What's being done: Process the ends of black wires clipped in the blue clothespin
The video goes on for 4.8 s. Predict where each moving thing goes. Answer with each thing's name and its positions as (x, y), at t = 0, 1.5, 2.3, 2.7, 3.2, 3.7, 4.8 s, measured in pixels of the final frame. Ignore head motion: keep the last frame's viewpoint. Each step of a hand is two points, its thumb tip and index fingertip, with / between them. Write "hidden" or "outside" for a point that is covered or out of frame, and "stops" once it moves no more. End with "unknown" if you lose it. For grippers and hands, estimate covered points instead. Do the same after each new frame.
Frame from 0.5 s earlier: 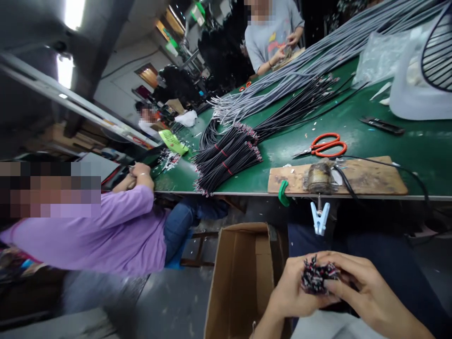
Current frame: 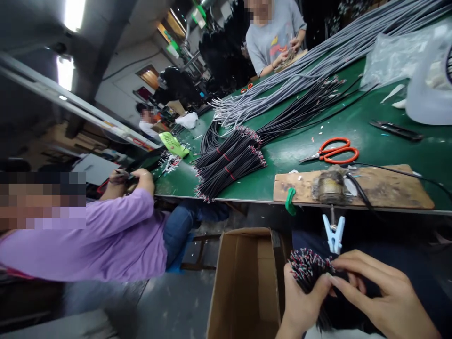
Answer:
bundle of black wires: (313, 279) (316, 285) (314, 283) (312, 278) (314, 275) (313, 275) (305, 264)
left hand: (327, 276)/(318, 270) (341, 284)/(330, 282) (334, 277)/(334, 284) (329, 273)/(328, 275) (333, 267)/(329, 269) (333, 267)/(333, 274) (338, 267)/(334, 261)
right hand: (332, 278)/(329, 271) (339, 271)/(332, 274) (337, 270)/(331, 272) (335, 269)/(331, 270) (337, 264)/(334, 268) (336, 263)/(336, 273) (335, 218)/(332, 238)

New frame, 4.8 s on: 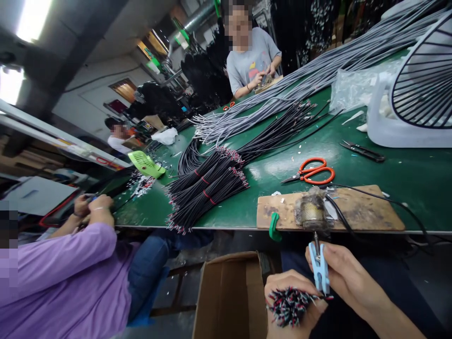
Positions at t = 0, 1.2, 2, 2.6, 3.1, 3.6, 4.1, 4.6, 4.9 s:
bundle of black wires: (292, 307) (304, 325) (301, 318) (289, 323) (292, 297) (296, 310) (302, 317) (299, 312) (300, 309)
left hand: (328, 305)/(322, 299) (332, 328)/(315, 321) (327, 324)/(323, 319) (326, 317)/(323, 318) (320, 298)/(306, 296) (325, 314)/(318, 320) (325, 324)/(314, 315) (326, 319)/(321, 318) (334, 324)/(326, 317)
right hand: (318, 247)/(318, 270) (331, 312)/(330, 326) (333, 309)/(329, 322) (323, 258)/(317, 276) (324, 245)/(313, 268) (329, 299)/(330, 305) (332, 313)/(324, 318) (335, 313)/(327, 315) (334, 304)/(334, 319)

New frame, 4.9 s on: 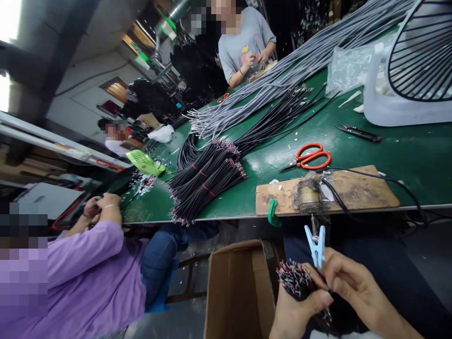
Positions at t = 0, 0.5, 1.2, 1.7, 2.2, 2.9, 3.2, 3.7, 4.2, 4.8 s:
bundle of black wires: (299, 285) (288, 285) (298, 288) (310, 302) (302, 297) (299, 291) (293, 299) (291, 282) (301, 291) (302, 294)
left hand: (331, 296)/(324, 291) (322, 280)/(317, 280) (322, 288)/(315, 293) (334, 306)/(318, 298) (320, 294)/(310, 291) (325, 290)/(318, 288) (331, 294)/(323, 290) (321, 275)/(318, 277) (322, 288)/(310, 286) (322, 289)/(310, 288)
right hand: (331, 279)/(331, 293) (315, 229)/(309, 245) (327, 271)/(329, 280) (326, 285)/(331, 303) (338, 292)/(331, 293) (329, 276)/(327, 290) (323, 243)/(310, 252) (323, 226)/(305, 240) (321, 279)/(318, 284) (329, 284)/(328, 279)

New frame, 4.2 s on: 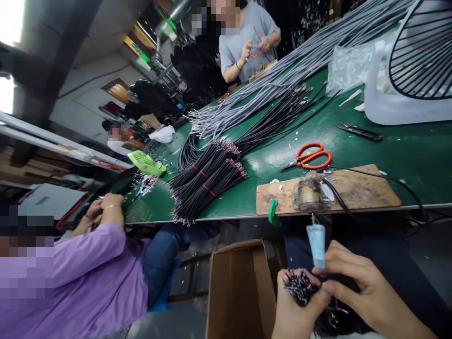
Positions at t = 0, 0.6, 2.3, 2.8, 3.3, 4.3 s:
bundle of black wires: (302, 290) (303, 294) (302, 273) (303, 280) (303, 289) (300, 288)
right hand: (322, 278)/(319, 284) (330, 284)/(329, 278) (326, 281)/(325, 290) unknown

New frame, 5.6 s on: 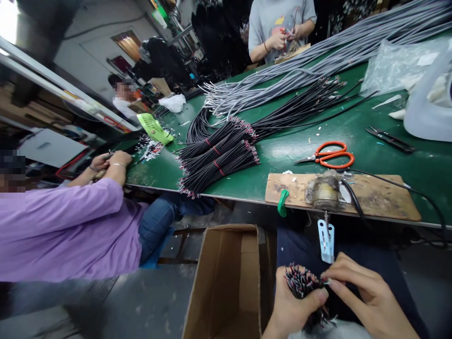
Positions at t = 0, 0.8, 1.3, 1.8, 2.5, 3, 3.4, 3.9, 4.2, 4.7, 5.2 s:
bundle of black wires: (304, 287) (302, 286) (303, 287) (295, 271) (296, 276) (304, 281) (303, 282) (301, 278) (295, 280) (297, 268) (303, 279)
left hand: (322, 294)/(299, 279) (323, 289)/(307, 285) (339, 305)/(328, 295) (334, 277)/(325, 272) (327, 282)/(323, 285) (322, 285)/(302, 273) (323, 285)/(299, 272) (325, 282)/(311, 280) (332, 290)/(326, 285) (330, 275)/(324, 271) (322, 283)/(303, 273)
right hand: (328, 282)/(320, 281) (324, 281)/(318, 280) (333, 279)/(332, 290) (328, 229)/(315, 238) (334, 249)/(328, 250) (325, 269)/(327, 283) (326, 274)/(326, 282) (325, 271)/(330, 285) (333, 238)/(324, 246) (335, 224)/(319, 237) (322, 272)/(319, 276)

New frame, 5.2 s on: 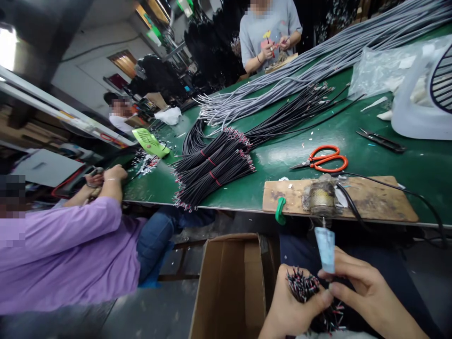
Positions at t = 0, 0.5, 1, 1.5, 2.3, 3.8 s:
bundle of black wires: (307, 290) (304, 293) (304, 291) (296, 284) (307, 287) (297, 285)
left hand: (327, 294)/(306, 284) (325, 294)/(302, 283) (328, 295)/(319, 295) (332, 287)/(331, 285) (333, 295)/(311, 283) (322, 280)/(320, 285)
right hand: (325, 282)/(323, 286) (326, 291)/(326, 290) (330, 282)/(329, 294) (330, 235)/(314, 245) (319, 283)/(319, 289) (326, 231)/(313, 239)

